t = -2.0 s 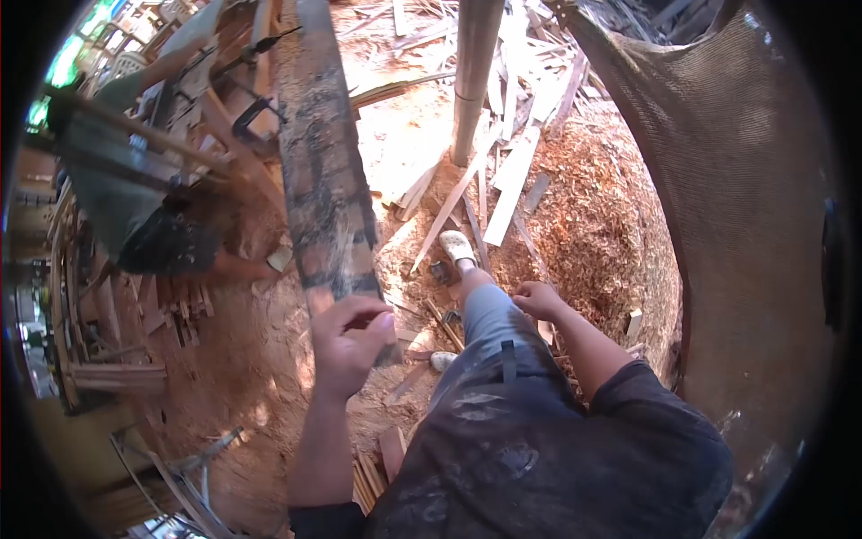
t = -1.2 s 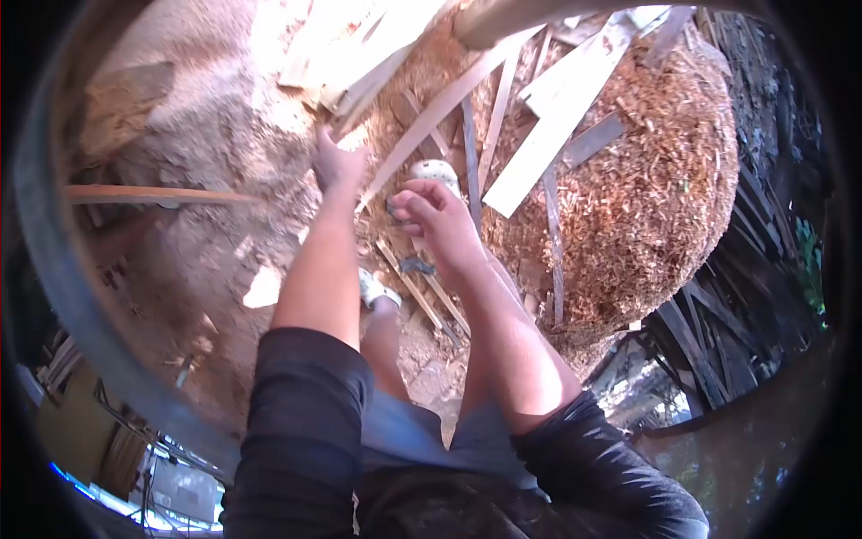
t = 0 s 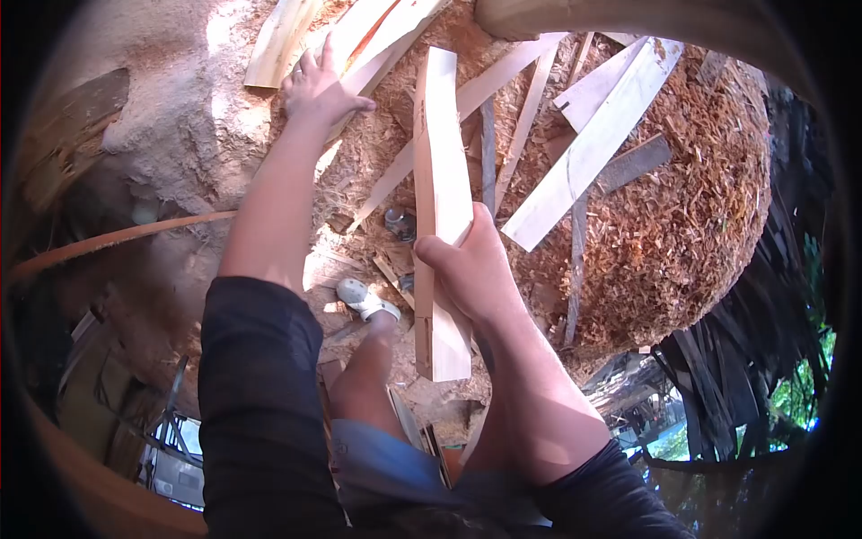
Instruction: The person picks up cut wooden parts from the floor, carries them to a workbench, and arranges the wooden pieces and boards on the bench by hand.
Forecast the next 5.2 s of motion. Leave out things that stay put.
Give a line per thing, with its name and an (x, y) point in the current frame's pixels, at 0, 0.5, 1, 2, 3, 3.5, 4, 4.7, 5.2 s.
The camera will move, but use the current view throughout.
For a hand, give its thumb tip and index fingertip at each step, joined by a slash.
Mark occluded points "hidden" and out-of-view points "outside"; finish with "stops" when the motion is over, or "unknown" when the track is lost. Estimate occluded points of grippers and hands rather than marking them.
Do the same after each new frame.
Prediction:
curved wooden part with mortise slots: (442, 213) (445, 203) (434, 195) (415, 218) (457, 479) (428, 505) (318, 491) (210, 441) (165, 418)
curved wooden part with mortise slots: (361, 34) (370, 45) (308, 41) (413, 70) outside outside outside hidden hidden
left hand: (364, 104)/(325, 36) (357, 100)/(323, 62) (309, 33)/(291, 26) (333, 51)/(357, 58) (371, 388)/(424, 377) (364, 450)/(381, 428) (322, 497)/(331, 488) (320, 507)/(333, 498) (249, 498)/(263, 489)
right hand: (420, 243)/(448, 213) (425, 239)/(456, 204) (416, 237)/(449, 203) (393, 255)/(434, 220) (413, 517)/(429, 451) (375, 498)/(374, 472) (321, 509)/(319, 489) (233, 473)/(212, 441) (179, 453)/(159, 421)

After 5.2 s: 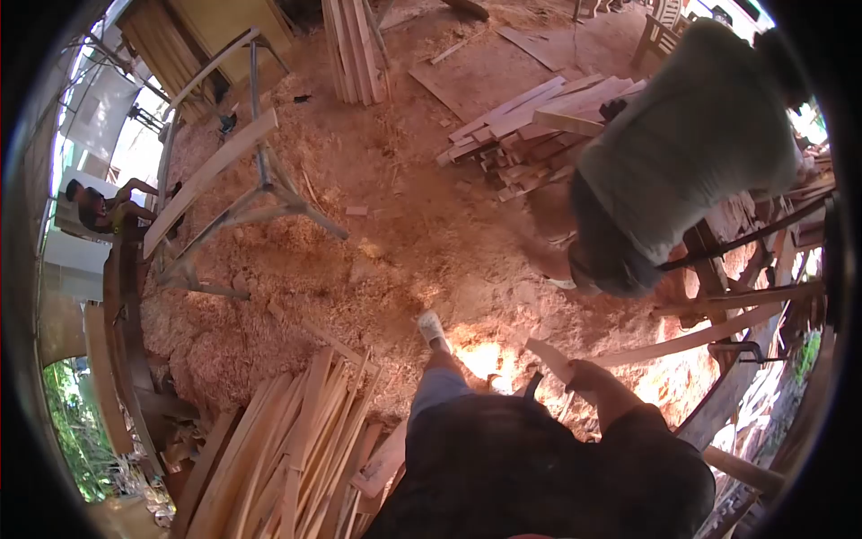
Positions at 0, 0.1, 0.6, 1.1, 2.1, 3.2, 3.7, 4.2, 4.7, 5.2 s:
curved wooden part with mortise slots: (556, 361) (546, 343) (498, 218) (474, 113) outside outside stops
curved wooden part with mortise slots: hidden hidden (328, 235) (339, 123) (361, 21) (391, 5) outside outside outside outside
curved pale wooden part: hidden hidden hidden hidden hidden hidden hidden outside (412, 4) outside
curved pale wooden part: hidden hidden hidden hidden (340, 50) hidden hidden outside (413, 15) (445, 29)
left hand: (405, 447)/(399, 452) (389, 425)/(385, 432) (329, 282)/(326, 301) (332, 139)/(325, 165) (356, 44)/(342, 61) (395, 23)/(405, 30) outside outside (416, 3)/(420, 9) (437, 26)/(441, 30)
right hand: (565, 392)/(570, 362) (552, 372)/(560, 343) (498, 239)/(513, 223) (482, 127)/(491, 127) outside outside outside outside outside/(399, 1) outside

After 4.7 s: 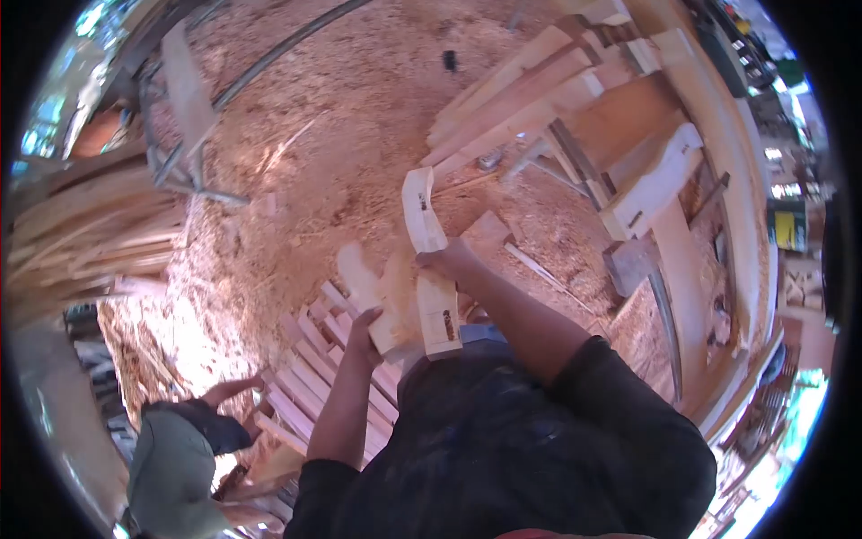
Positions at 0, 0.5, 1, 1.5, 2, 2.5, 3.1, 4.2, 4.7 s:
curved wooden part with mortise slots: (431, 260) (685, 223) (698, 190) (768, 242) (768, 242) (768, 242) (768, 242) hidden (683, 176)
curved pale wooden part: (396, 294) (403, 283) (410, 270) (595, 150) (710, 206) (696, 194) (696, 180) hidden (688, 178)
curved pale wooden part: (368, 296) (345, 348) (373, 284) (513, 171) (575, 160) (509, 175) (751, 201) (702, 180) (699, 178)
left hand: (380, 308)/(397, 304) (339, 341)/(353, 338) (366, 290)/(384, 278) (493, 281)/(491, 232) (566, 285)/(539, 201) (502, 247)/(491, 200) (756, 242)/(731, 223) (642, 268)/(633, 196) (631, 235)/(638, 190)
right hand: (416, 262)/(426, 256) (658, 207)/(659, 201) (667, 179)/(688, 184) (596, 198)/(565, 185) (703, 224)/(693, 200) (697, 191)/(695, 197) (690, 242)/(675, 231) (714, 222)/(705, 204) (709, 205)/(698, 190)

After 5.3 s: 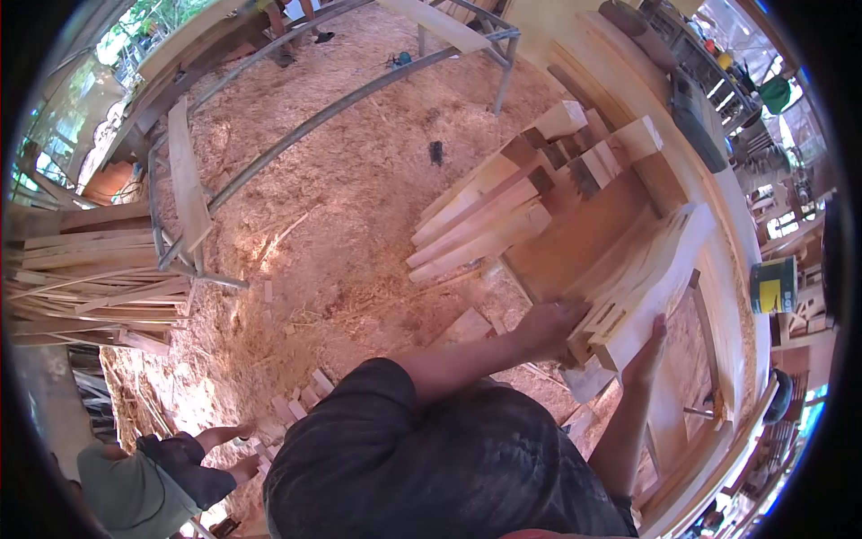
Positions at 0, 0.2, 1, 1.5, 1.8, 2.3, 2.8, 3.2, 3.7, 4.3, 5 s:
curved pale wooden part: (642, 286) (643, 279) hidden hidden hidden hidden (639, 266) stops
curved pale wooden part: (657, 286) (658, 278) (653, 285) (659, 287) (656, 275) (652, 269) (657, 247) stops
left hand: (573, 363)/(589, 302) (577, 351)/(587, 297) (604, 352)/(612, 301) (603, 373)/(624, 298) (600, 343)/(606, 289) (588, 319)/(587, 303) (504, 387)/(497, 378) (583, 455)/(582, 444) (645, 454)/(642, 448) (720, 411)/(707, 412) (717, 418)/(711, 422)
right hand: (663, 317)/(651, 307) (669, 304)/(653, 291) (657, 317)/(643, 303) (656, 316)/(636, 311) (661, 311)/(634, 310) (660, 332)/(637, 314) (577, 458)/(577, 451) (596, 507)/(595, 501) (626, 537)/(620, 522) (636, 528)/(636, 519) outside/(647, 530)

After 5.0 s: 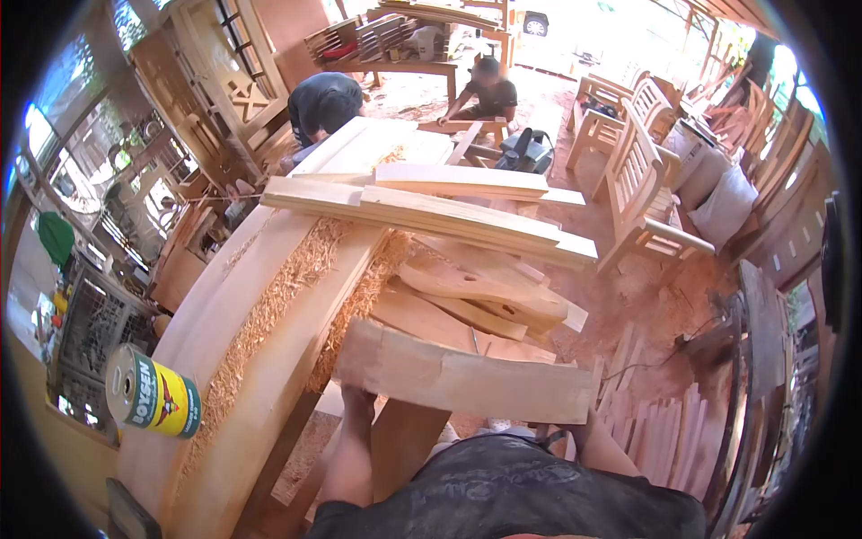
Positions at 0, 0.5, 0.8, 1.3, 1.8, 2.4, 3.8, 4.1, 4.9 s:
wide gray-brown board stack: (463, 375) (465, 398) (462, 402) (461, 411) (465, 406) (349, 457) (192, 332) (194, 335) (200, 334)
left hand: (347, 363)/(358, 352) (334, 377)/(351, 371) (332, 365)/(351, 366) (338, 351)/(358, 359) (331, 367)/(363, 369) (263, 516)/(283, 496) (244, 390)/(253, 386) (256, 426)/(259, 416) (359, 454)/(349, 447)
right hand: (578, 361)/(558, 359) (582, 358)/(561, 356) (583, 365)/(561, 362) (587, 380)/(564, 378) (605, 357)/(578, 358) (384, 286)/(363, 305) (187, 333)/(179, 298) (176, 332)/(176, 306) (447, 365)/(445, 320)

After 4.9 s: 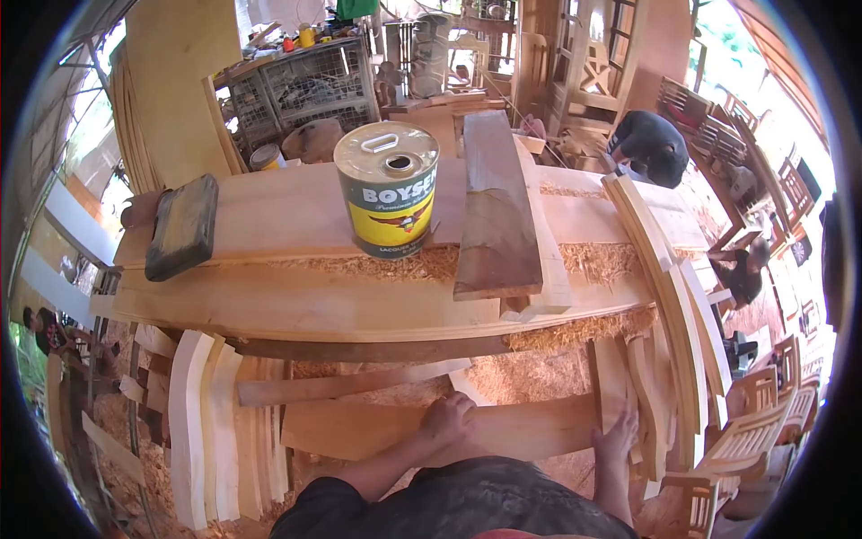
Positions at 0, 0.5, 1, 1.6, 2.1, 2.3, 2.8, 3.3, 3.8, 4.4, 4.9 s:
wavy light wooden plank: (613, 391) (613, 391) (613, 391) (613, 391) (606, 407) (591, 429) (605, 339) (562, 239) stops
left hand: (476, 420)/(472, 406) (473, 414)/(458, 407) stops
right hand: (592, 432)/(627, 405) (594, 428)/(627, 406) (589, 428)/(626, 402) (629, 412)/(645, 400) (591, 435)/(626, 410) (585, 444)/(613, 425) (601, 343)/(619, 326) (548, 266)/(568, 239) (572, 249)/(565, 256) (576, 367)/(568, 375) (560, 472)/(567, 460)

